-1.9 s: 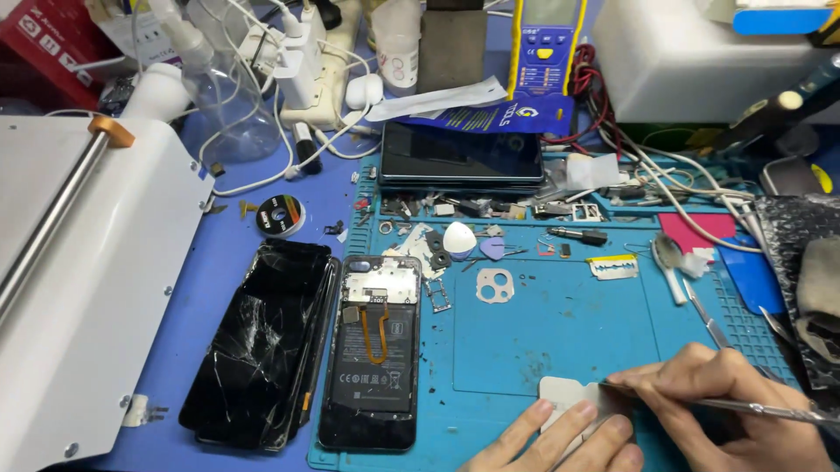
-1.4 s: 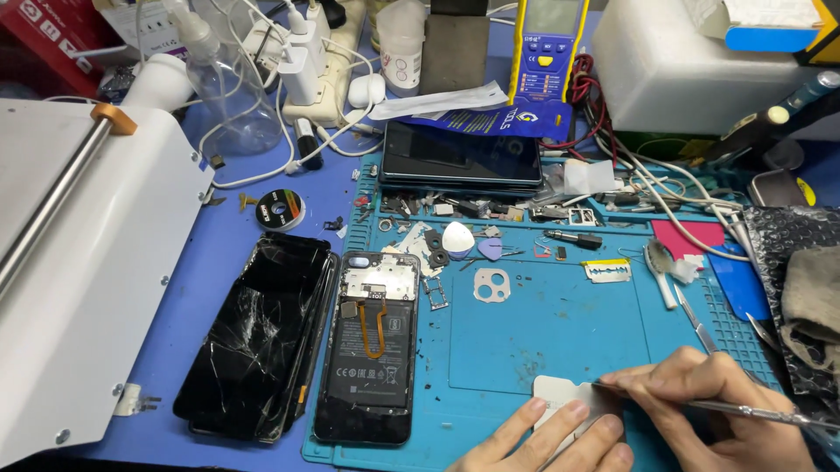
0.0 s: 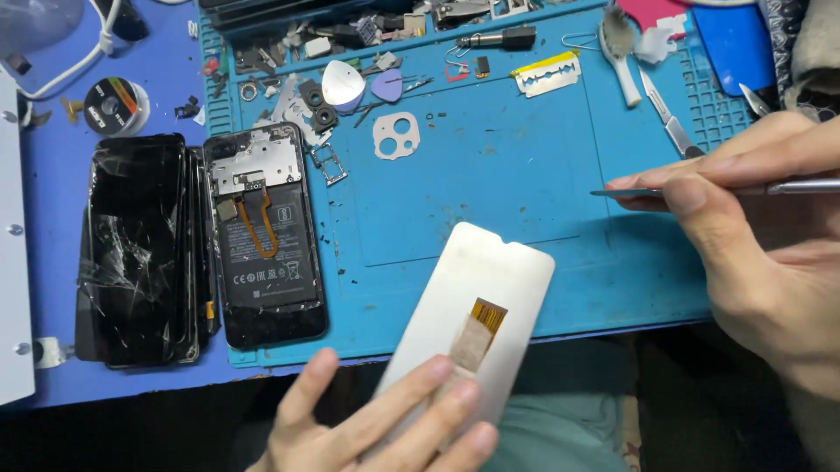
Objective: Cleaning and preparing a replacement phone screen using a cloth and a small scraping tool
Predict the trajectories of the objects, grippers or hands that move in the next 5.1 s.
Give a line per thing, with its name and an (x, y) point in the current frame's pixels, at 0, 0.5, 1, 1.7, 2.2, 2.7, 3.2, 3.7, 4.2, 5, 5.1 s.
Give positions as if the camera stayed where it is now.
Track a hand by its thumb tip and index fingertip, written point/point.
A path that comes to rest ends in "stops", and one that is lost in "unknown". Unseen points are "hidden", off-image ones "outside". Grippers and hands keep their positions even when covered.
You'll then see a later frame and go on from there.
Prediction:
silver-backed replacement phone screen: (459, 354) (545, 304) (565, 248) (572, 237) (524, 276) (528, 293) (525, 287) (533, 294) stops
thin metal scraping tool: (742, 190) (814, 186) (793, 199) (785, 214) (762, 243) (762, 238) (753, 224) (728, 221) (750, 224) stops
left hand: (464, 432)/(492, 417) (513, 367)/(523, 355) (470, 361)/(457, 244) (622, 275)/(603, 211) (658, 323)/(651, 247) (590, 302)/(603, 260) (599, 283)/(599, 248) (602, 295)/(609, 248) (600, 299)/(602, 243) (609, 296)/(604, 240) (613, 297)/(605, 241)
right hand: (672, 165)/(691, 161) outside/(769, 165) (823, 167)/(775, 183) (827, 188)/(768, 198) (775, 258)/(751, 231) (796, 231)/(767, 227) (791, 215)/(758, 220) (760, 220)/(735, 217) (780, 214)/(752, 214) (778, 234)/(752, 222) (778, 232)/(749, 222)

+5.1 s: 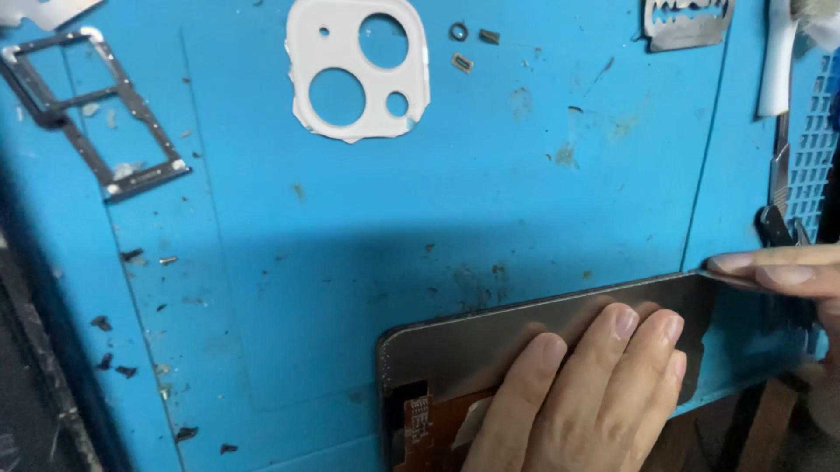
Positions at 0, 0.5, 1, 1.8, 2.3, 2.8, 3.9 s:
silver-backed replacement phone screen: (547, 376) (551, 375) (545, 381) (553, 379) (568, 390) stops
thin metal scraping tool: (764, 287) (769, 288) (762, 295) (754, 292) (789, 309) (798, 313) (796, 305)
left hand: (672, 406)/(701, 340) (651, 428)/(711, 352) (673, 427)/(713, 352) (659, 435)/(709, 357) (667, 445)/(724, 377) (684, 446)/(739, 381) (664, 450)/(725, 375)
right hand: (813, 307)/(762, 275) (794, 325)/(764, 274) (826, 318)/(758, 280) (822, 297)/(742, 279) outside/(739, 287) (834, 324)/(750, 288) (831, 292)/(749, 283)

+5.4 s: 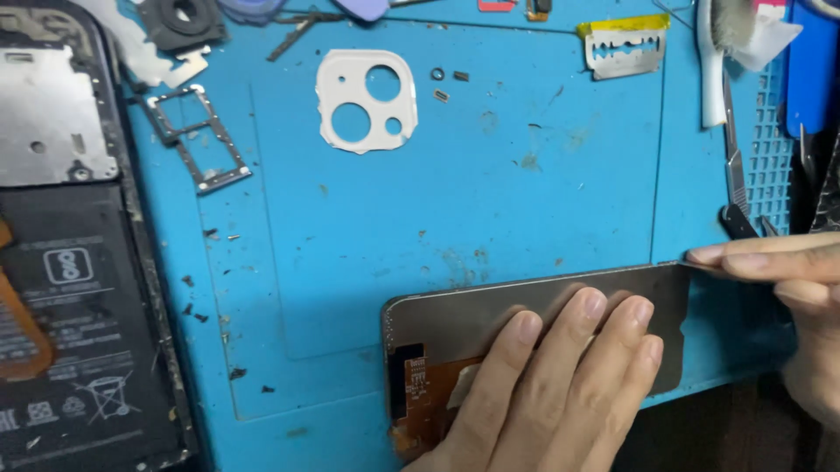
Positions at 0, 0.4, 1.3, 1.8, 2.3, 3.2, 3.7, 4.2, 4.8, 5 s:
right hand: (790, 261)/(718, 265) (795, 270)/(731, 277) (791, 272)/(718, 269) (799, 267)/(725, 266) (779, 261)/(720, 269) (777, 277)/(705, 267) (774, 284)/(710, 269) (770, 281)/(722, 271) (775, 287)/(740, 279) (776, 287)/(728, 270)

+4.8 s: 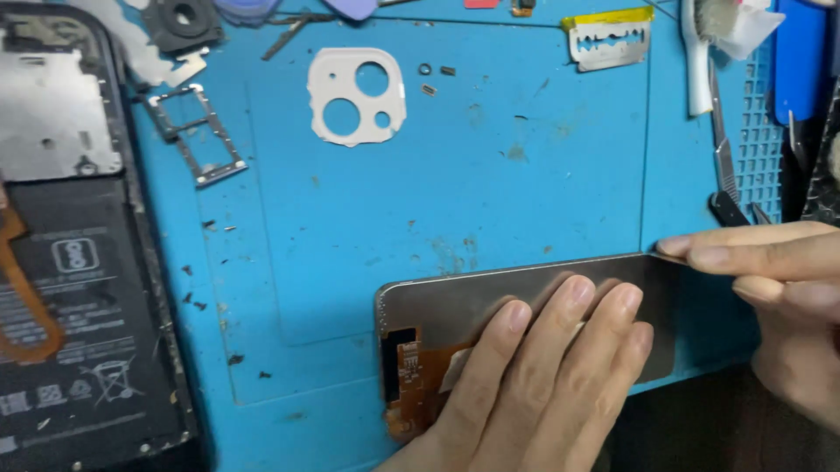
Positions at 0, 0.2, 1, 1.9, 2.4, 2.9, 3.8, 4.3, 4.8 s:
silver-backed replacement phone screen: (532, 340) (542, 338) (541, 338) (537, 338) (538, 337) (541, 339) (549, 341) (550, 337) (541, 331)
thin metal scraping tool: (745, 277) (761, 273) (750, 275) (743, 271) (738, 267) (735, 270) (729, 270) (731, 264) (709, 261)
left hand: (615, 389)/(655, 317) (613, 382)/(657, 317) (616, 389)/(661, 321) (619, 391)/(657, 321) (622, 389)/(656, 320) (623, 394)/(660, 317) (632, 392)/(659, 316) (645, 394)/(661, 316) (639, 378)/(646, 309)
right hand: (764, 276)/(730, 270) (764, 276)/(719, 261) (757, 278)/(715, 265) (759, 269)/(699, 260) (741, 261)/(694, 257) (763, 265)/(688, 261) (722, 265)/(671, 260) (753, 251)/(679, 255) (725, 281)/(691, 256)

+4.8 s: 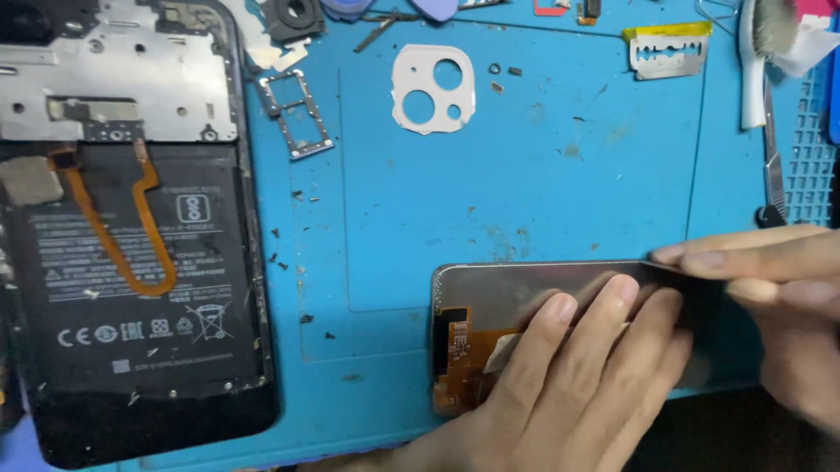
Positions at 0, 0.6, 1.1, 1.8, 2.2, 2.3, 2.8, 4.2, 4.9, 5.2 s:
silver-backed replacement phone screen: (577, 332) (578, 340) (579, 340) (578, 346) (587, 353) (589, 354) (576, 352) (567, 345) (576, 350) (567, 352)
thin metal scraping tool: (744, 282) (745, 279) (729, 278) (696, 293) (731, 285) (751, 281) (697, 298) (702, 284) (720, 285) (704, 284)
left hand: (672, 382)/(683, 318) (679, 385)/(681, 322) (674, 388)/(672, 320) (675, 389)/(681, 320) (681, 421)/(701, 353) (688, 456)/(726, 388) (620, 415)/(629, 339) (612, 404)/(616, 330) (611, 409)/(622, 338) (607, 404)/(612, 333)
right hand: (760, 302)/(727, 276) (760, 292)/(739, 278) (734, 277)/(692, 273) (684, 283)/(636, 278) (696, 263)/(659, 277) (746, 277)/(671, 271) (696, 320)/(703, 304) (723, 298)/(644, 265) (733, 281)/(649, 267) (717, 287)/(634, 267)

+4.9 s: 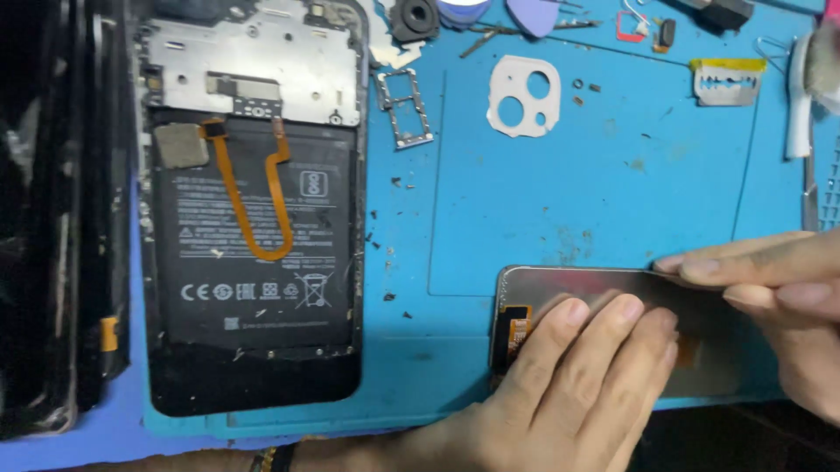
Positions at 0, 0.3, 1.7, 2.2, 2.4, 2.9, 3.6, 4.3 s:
silver-backed replacement phone screen: (630, 336) (623, 336) (626, 345) (615, 347) (614, 340) (619, 355) (614, 361) (610, 373)
thin metal scraping tool: (755, 290) (739, 288) (731, 284) (672, 286) (664, 268) (680, 287) (695, 304) (672, 308)
left hand: (666, 389)/(675, 326) (663, 383)/(668, 320) (654, 417)/(670, 341) (645, 409)/(654, 334) (642, 391)/(662, 329) (656, 408)/(666, 338) (642, 422)/(660, 345) (628, 427)/(644, 354)
right hand: (769, 286)/(684, 271) (752, 292)/(669, 270) (698, 300)/(661, 279) (664, 299)/(637, 278) (681, 266)/(632, 269) (623, 274)/(587, 270) (601, 274)/(567, 278) (571, 259)/(549, 279)

